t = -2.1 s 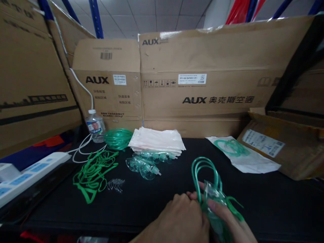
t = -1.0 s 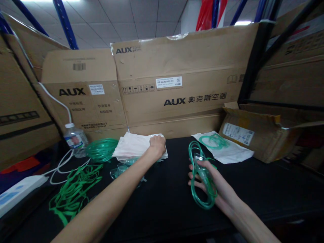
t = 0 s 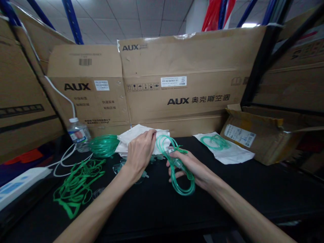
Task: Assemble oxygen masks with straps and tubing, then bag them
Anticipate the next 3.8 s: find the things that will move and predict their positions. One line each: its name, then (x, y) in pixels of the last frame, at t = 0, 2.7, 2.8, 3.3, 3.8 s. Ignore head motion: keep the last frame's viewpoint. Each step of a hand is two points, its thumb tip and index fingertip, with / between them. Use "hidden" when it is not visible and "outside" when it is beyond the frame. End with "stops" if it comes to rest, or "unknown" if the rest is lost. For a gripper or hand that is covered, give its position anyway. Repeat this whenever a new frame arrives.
oxygen mask with coiled green tubing: (176, 164) (190, 152) (193, 152) (193, 155) (190, 151)
white and clear packaging bag: (144, 140) (192, 156) (196, 157) (197, 159) (194, 156)
right hand: (168, 153)/(167, 156) (208, 165)/(208, 162) (208, 165)/(208, 161) (242, 173)/(235, 169) (212, 156)/(209, 147)

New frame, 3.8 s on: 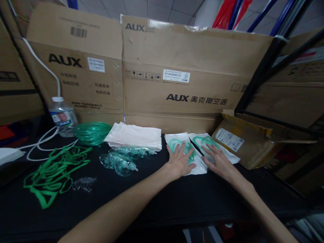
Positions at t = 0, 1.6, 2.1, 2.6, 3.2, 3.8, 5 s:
clear green oxygen mask: (146, 152) (146, 152) (146, 152) (146, 152) (145, 154) (153, 162) (158, 194)

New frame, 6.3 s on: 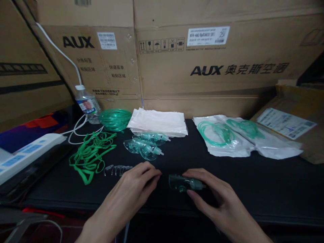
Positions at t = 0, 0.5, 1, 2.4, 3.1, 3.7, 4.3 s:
clear green oxygen mask: (183, 184) (178, 185) (172, 183) (177, 184) (169, 170) (161, 165) (162, 168)
metal nose clip: hidden (154, 184) (158, 181) (161, 175) (159, 163) (158, 161) (160, 165)
left hand: (155, 176)/(162, 174) (148, 181)/(153, 183) (158, 187)/(163, 176) (161, 180)/(164, 178) (159, 166)/(158, 156) (156, 163)/(155, 154) (155, 166)/(154, 158)
right hand: (189, 189)/(182, 178) (182, 193)/(175, 179) (175, 193)/(167, 178) (175, 195)/(171, 184) (167, 181)/(170, 164) (164, 169)/(159, 166) (165, 171)/(160, 166)

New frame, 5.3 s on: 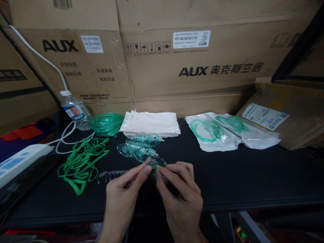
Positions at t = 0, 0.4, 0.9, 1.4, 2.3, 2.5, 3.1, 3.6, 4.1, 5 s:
clear green oxygen mask: (156, 169) (155, 169) (161, 180) (169, 187) (163, 183) (165, 182) (168, 182) (168, 181) (169, 180) hidden
metal nose clip: (154, 167) (153, 169) (156, 175) (158, 180) (155, 181) (158, 178) (160, 177) (160, 177) (161, 176) hidden
green elastic strap: hidden hidden hidden hidden hidden hidden hidden (74, 167) (41, 70) (163, 166)
left hand: (151, 167)/(148, 161) (148, 169)/(145, 163) (152, 174)/(152, 162) (159, 180)/(161, 191) (159, 175)/(161, 187) (161, 178)/(166, 184) (103, 157)/(98, 155) (81, 167)/(78, 170) (47, 84)/(45, 70) (165, 192)/(162, 192)
right hand: (159, 172)/(154, 168) (157, 172)/(152, 169) (161, 173)/(156, 178) (166, 161)/(158, 173) (162, 198)/(156, 177) (165, 193)/(158, 175) (168, 186)/(162, 173) stops

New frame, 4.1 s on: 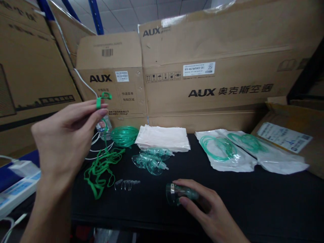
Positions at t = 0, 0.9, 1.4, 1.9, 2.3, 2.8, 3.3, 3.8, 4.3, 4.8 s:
clear green oxygen mask: (179, 194) hidden hidden (206, 217) (179, 229) (200, 211) (204, 180) (201, 181) (200, 190) (199, 202)
metal nose clip: (172, 188) hidden hidden (193, 212) (168, 230) (193, 207) (203, 187) (203, 190) (201, 192) hidden
green elastic strap: (103, 105) (173, 180) (174, 179) (173, 177) (176, 179) (182, 185) (188, 190) (183, 188) (185, 185) (189, 178)
left hand: (105, 113)/(103, 104) (176, 206)/(172, 205) (171, 182)/(171, 181) (160, 184)/(173, 186) (173, 175)/(178, 179) (183, 173)/(185, 173) (184, 178)/(185, 175) (184, 179)/(184, 179) (184, 180)/(190, 179) (186, 186)/(195, 189)

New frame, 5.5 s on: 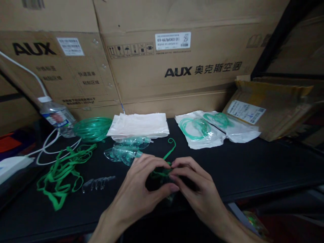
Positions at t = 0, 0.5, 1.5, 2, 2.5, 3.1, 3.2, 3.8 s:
clear green oxygen mask: (166, 184) (160, 182) (167, 185) (166, 182) (166, 182) (174, 183) (175, 180) (183, 175)
green elastic strap: (165, 165) (165, 168) (167, 156) (170, 156) (167, 153) (178, 156) (172, 157) (170, 169)
left hand: (174, 186)/(171, 169) (162, 180)/(169, 174) (168, 175)/(174, 173) (166, 145)/(171, 147) (170, 141)/(172, 137) (171, 146)/(170, 148) (163, 151)/(158, 153) (166, 177)/(172, 179)
right hand: (172, 177)/(168, 177) (179, 179)/(176, 182) (171, 198)/(174, 164) (171, 193)/(168, 164) (174, 192)/(172, 159) (179, 195)/(186, 170) (182, 192)/(183, 170) (193, 169)/(178, 162)

